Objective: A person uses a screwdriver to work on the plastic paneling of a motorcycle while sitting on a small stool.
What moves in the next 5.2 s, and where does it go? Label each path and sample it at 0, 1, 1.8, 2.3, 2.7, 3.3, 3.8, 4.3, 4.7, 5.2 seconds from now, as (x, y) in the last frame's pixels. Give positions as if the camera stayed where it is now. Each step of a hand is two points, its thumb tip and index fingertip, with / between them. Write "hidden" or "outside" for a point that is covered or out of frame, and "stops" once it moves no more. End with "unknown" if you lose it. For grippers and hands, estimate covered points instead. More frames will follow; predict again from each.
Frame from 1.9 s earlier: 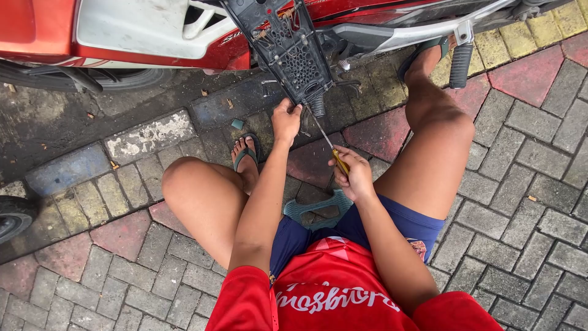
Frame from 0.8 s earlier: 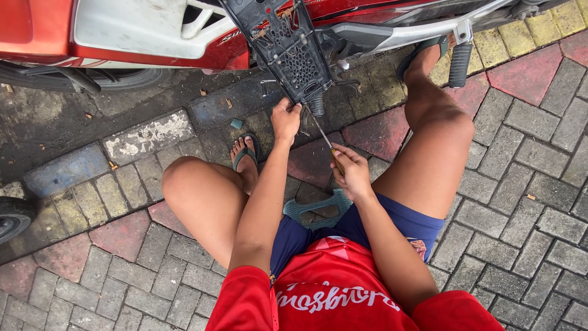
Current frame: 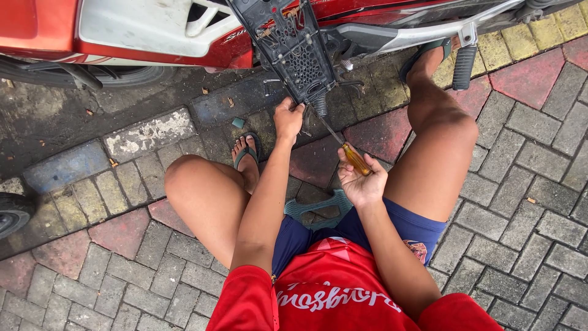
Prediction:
right hand: (366, 157)/(347, 146) (338, 164)/(341, 142) (351, 154)/(348, 139) (356, 151)/(353, 140) (357, 152)/(348, 144) (344, 158)/(339, 145) (348, 156)/(343, 144) stops

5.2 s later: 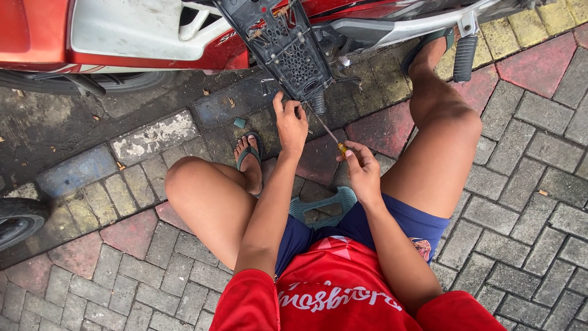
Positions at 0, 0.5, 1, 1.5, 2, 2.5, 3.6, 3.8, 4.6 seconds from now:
left hand: (298, 108)/(298, 107) (298, 105)/(300, 102) (297, 106)/(303, 98) (297, 104)/(298, 99) (285, 103)/(291, 110) (288, 105)/(290, 107) (303, 100)/(296, 106) stops

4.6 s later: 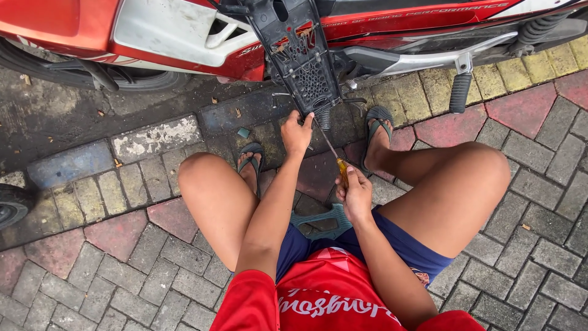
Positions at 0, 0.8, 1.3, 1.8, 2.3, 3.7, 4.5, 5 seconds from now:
right hand: (350, 168)/(342, 162) (347, 171)/(341, 162) (348, 172)/(340, 165) (344, 172)/(336, 168) (342, 179)/(346, 161) (355, 166)/(344, 162) (369, 166)/(346, 160) (336, 175)/(337, 159)

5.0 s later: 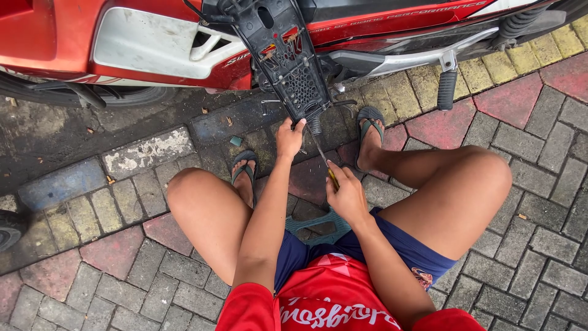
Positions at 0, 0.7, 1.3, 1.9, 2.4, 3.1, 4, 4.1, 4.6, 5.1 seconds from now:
right hand: (329, 179)/(329, 162) (339, 173)/(337, 162) (357, 166)/(339, 161) (348, 166)/(336, 168) (345, 168)/(335, 161) (340, 171)/(338, 161) (335, 180)/(335, 163) (333, 176)/(337, 164) (335, 176)/(332, 162) (351, 165)/(335, 161)

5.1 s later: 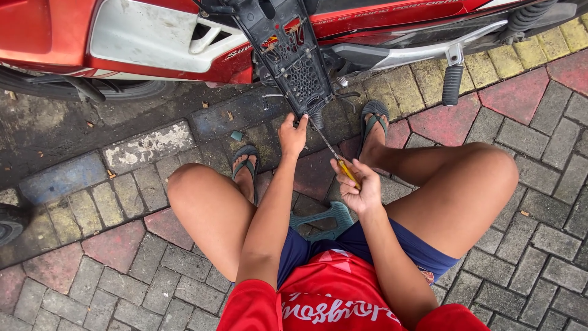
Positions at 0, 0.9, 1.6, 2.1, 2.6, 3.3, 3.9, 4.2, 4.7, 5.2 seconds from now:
right hand: (355, 162)/(338, 157) (338, 170)/(335, 158) (337, 171)/(335, 160) (349, 169)/(336, 159) (342, 174)/(339, 159) (339, 173)/(336, 159) (339, 174)/(337, 158) (339, 175)/(337, 159) (339, 172)/(339, 156) (356, 159)/(344, 149)

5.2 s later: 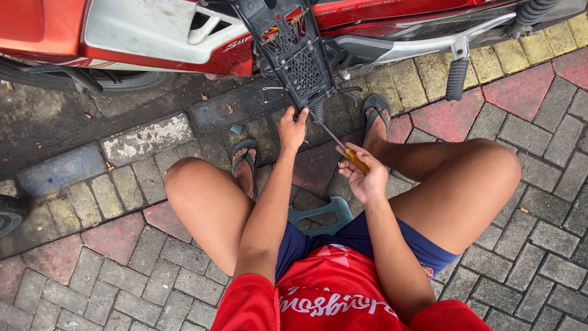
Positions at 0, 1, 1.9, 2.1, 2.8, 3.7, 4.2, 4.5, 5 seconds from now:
right hand: (358, 154)/(346, 144) (342, 160)/(342, 145) (356, 154)/(359, 144) (354, 156)/(357, 145) (355, 153)/(361, 145) (364, 151)/(366, 145) stops

